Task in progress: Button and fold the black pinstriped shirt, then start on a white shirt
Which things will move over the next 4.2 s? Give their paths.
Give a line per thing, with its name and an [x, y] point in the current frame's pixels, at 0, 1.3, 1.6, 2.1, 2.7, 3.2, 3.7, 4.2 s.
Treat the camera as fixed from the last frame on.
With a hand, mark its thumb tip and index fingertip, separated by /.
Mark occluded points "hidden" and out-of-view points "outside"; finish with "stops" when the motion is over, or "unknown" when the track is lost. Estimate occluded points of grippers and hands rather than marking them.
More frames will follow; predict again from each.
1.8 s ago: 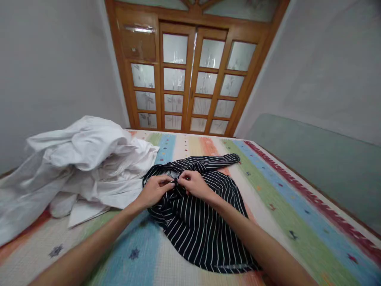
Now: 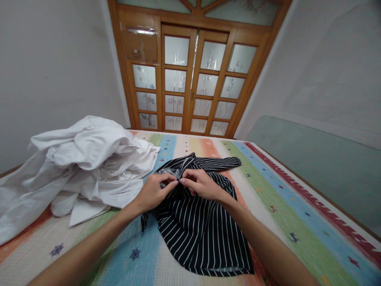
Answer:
black pinstriped shirt: [195, 211] [194, 205] [190, 206] [190, 211] [190, 210] [190, 210] [187, 202] [182, 210]
left hand: [178, 182]/[180, 185] [163, 164]/[166, 165] [161, 164]/[164, 164] [162, 168]/[166, 169] [180, 184]/[179, 188] [177, 182]/[181, 187] [164, 164]/[167, 163] [162, 159]/[163, 161]
right hand: [180, 181]/[184, 187] [208, 156]/[209, 161] [199, 155]/[196, 167] [178, 180]/[179, 183] [179, 179]/[180, 181] [181, 180]/[181, 184] [208, 153]/[208, 157] [181, 179]/[185, 192]

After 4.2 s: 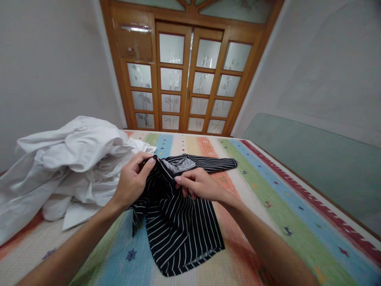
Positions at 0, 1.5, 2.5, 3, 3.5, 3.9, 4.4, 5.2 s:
black pinstriped shirt: [177, 209] [177, 210] [173, 183] [182, 199] [180, 200] [179, 200] [177, 200] [173, 180]
left hand: [156, 159]/[158, 161] [171, 178]/[176, 181] [146, 157]/[149, 157] [179, 191]/[182, 183] [175, 183]/[179, 184] [174, 183]/[179, 182] [171, 178]/[176, 178] [149, 158]/[152, 159]
right hand: [177, 178]/[180, 191] [172, 177]/[177, 183] [205, 147]/[205, 155] [192, 157]/[193, 162] [173, 178]/[183, 190] [177, 178]/[182, 186] [175, 179]/[183, 185] [204, 149]/[203, 159]

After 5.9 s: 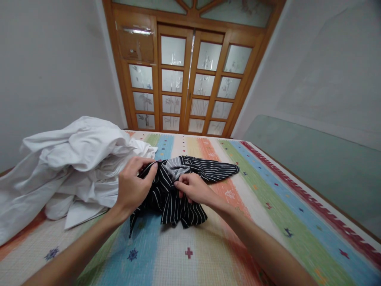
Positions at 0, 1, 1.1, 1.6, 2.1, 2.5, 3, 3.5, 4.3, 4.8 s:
black pinstriped shirt: [170, 192] [174, 193] [174, 194] [176, 197] [178, 196] [177, 200] [179, 200] [174, 188] [179, 202] [113, 156]
left hand: [154, 164]/[156, 163] [172, 181]/[179, 182] [172, 180]/[179, 182] [175, 185]/[182, 187] [175, 186]/[180, 188] [172, 188]/[175, 194] [176, 190]/[179, 197] [158, 164]/[160, 168] [176, 207]/[175, 172] [106, 145]/[94, 127]
right hand: [173, 185]/[180, 192] [178, 180]/[183, 184] [177, 183]/[183, 187] [181, 186]/[185, 190] [182, 179]/[185, 184] [174, 186]/[178, 192] [179, 187]/[183, 192] [200, 163]/[201, 168] [183, 194]/[181, 195] [184, 185]/[176, 181]

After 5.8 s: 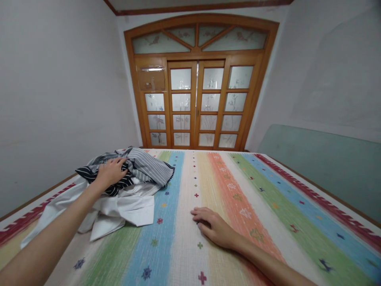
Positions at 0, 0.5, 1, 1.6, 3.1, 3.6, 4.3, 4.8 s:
left hand: [126, 167]/[125, 159] [134, 168]/[129, 156] [183, 204]/[186, 192] [188, 216]/[191, 200] [180, 207]/[183, 197] [178, 204]/[178, 194] [189, 220]/[194, 204] unknown
right hand: [201, 227]/[191, 223] [200, 217]/[196, 217] [214, 212]/[211, 200] [213, 216]/[209, 201] [215, 214]/[209, 203] [215, 214]/[208, 202] [212, 220]/[209, 203] [213, 222]/[207, 204]

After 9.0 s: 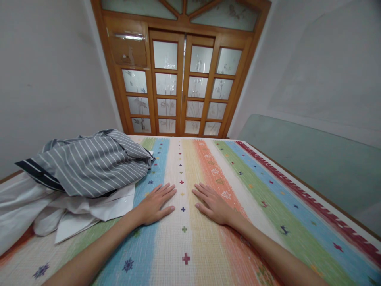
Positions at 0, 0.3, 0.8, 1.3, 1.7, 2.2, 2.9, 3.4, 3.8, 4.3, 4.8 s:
black pinstriped shirt: [92, 164] [92, 164] [92, 164] [92, 164] [92, 164] [92, 164] [92, 164] [101, 166] [141, 180] [188, 212] [185, 205]
right hand: [196, 206]/[191, 191] [197, 206]/[191, 191] [196, 206]/[191, 192] [197, 206]/[192, 192] [196, 206]/[191, 191] [197, 206]/[192, 192] [197, 206]/[192, 192] [196, 206]/[192, 192] [206, 192]/[199, 181] [202, 197]/[195, 184] [205, 195]/[206, 183]

